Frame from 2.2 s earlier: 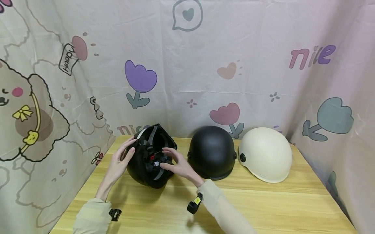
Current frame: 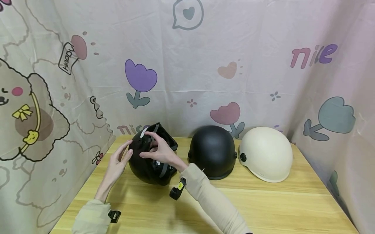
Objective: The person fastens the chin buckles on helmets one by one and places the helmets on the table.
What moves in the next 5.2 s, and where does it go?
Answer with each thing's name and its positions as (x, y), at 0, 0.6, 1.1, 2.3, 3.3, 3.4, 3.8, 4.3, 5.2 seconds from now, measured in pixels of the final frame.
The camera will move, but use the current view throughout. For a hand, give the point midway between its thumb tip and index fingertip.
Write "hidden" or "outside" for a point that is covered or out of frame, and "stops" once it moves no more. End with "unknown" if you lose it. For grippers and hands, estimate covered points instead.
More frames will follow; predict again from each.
black helmet: (152, 155) (149, 155) (143, 155) (139, 151) (142, 151) (143, 151) (145, 151) (148, 151) (151, 152)
left hand: (127, 147) (125, 144) (123, 141) (120, 140) (121, 141) (119, 143) (118, 149) (122, 153) (126, 154)
right hand: (136, 144) (140, 141) (143, 139) (150, 138) (154, 139) (156, 139) (158, 139) (162, 139) (165, 142)

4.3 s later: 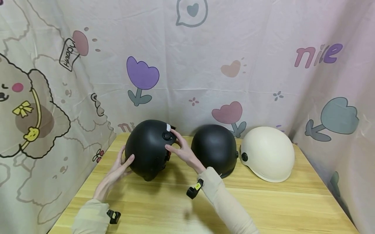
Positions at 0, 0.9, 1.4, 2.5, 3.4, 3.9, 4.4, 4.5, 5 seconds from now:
black helmet: (149, 150) (153, 150) (154, 152) (157, 155) stops
left hand: (123, 151) (127, 152) (129, 153) (135, 155) (139, 155) (138, 154) unknown
right hand: (163, 138) (167, 141) (166, 145) (170, 153) (172, 155) stops

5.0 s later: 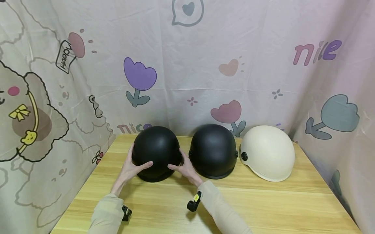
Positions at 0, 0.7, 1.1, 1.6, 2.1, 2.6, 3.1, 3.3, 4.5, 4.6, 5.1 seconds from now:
right hand: (170, 157) (170, 157) (170, 157) (181, 152) (208, 146) (224, 144) (229, 146) stops

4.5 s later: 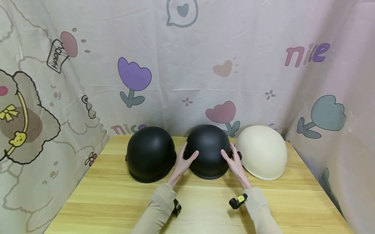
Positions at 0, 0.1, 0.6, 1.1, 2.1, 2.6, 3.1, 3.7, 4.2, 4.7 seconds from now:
left hand: (188, 147) (188, 148) (186, 150) (183, 151) (176, 149) (177, 147) (176, 142) (178, 136) (182, 135) (186, 135)

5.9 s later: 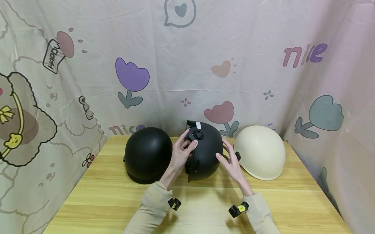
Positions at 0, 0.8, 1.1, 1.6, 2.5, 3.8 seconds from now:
left hand: (189, 135) (194, 137) (194, 138) (193, 140) (181, 151) (180, 159)

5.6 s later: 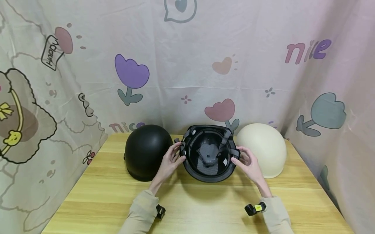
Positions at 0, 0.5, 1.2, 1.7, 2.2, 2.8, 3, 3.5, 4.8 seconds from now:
right hand: (232, 155) (234, 154) (228, 147) (216, 148) (207, 154) (203, 163) (203, 164) (204, 163) (210, 151)

